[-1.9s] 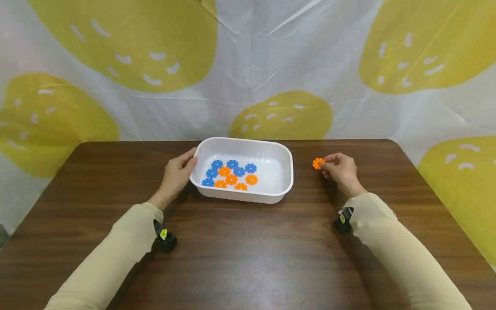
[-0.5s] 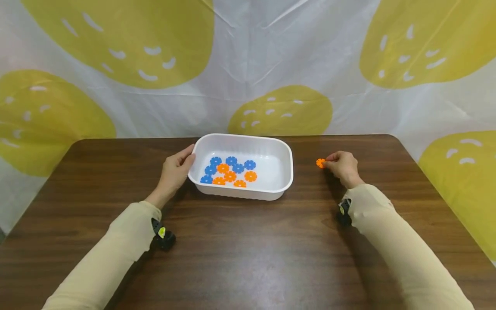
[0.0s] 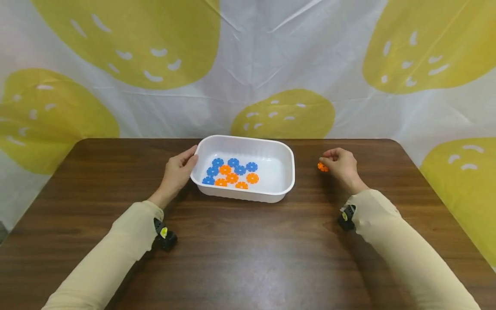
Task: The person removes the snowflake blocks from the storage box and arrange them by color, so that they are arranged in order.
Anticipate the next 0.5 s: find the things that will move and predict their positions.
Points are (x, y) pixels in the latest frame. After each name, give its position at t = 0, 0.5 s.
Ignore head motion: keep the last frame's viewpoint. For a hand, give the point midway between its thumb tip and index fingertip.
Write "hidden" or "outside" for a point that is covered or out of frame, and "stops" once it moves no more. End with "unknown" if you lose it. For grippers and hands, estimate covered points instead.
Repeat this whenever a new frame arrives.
right hand: (320, 158) (280, 153)

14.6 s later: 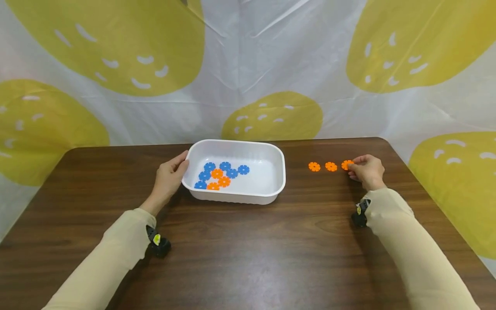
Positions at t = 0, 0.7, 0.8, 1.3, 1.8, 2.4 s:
right hand: (347, 164) (347, 166) (346, 166) (346, 167) (346, 166) (317, 151)

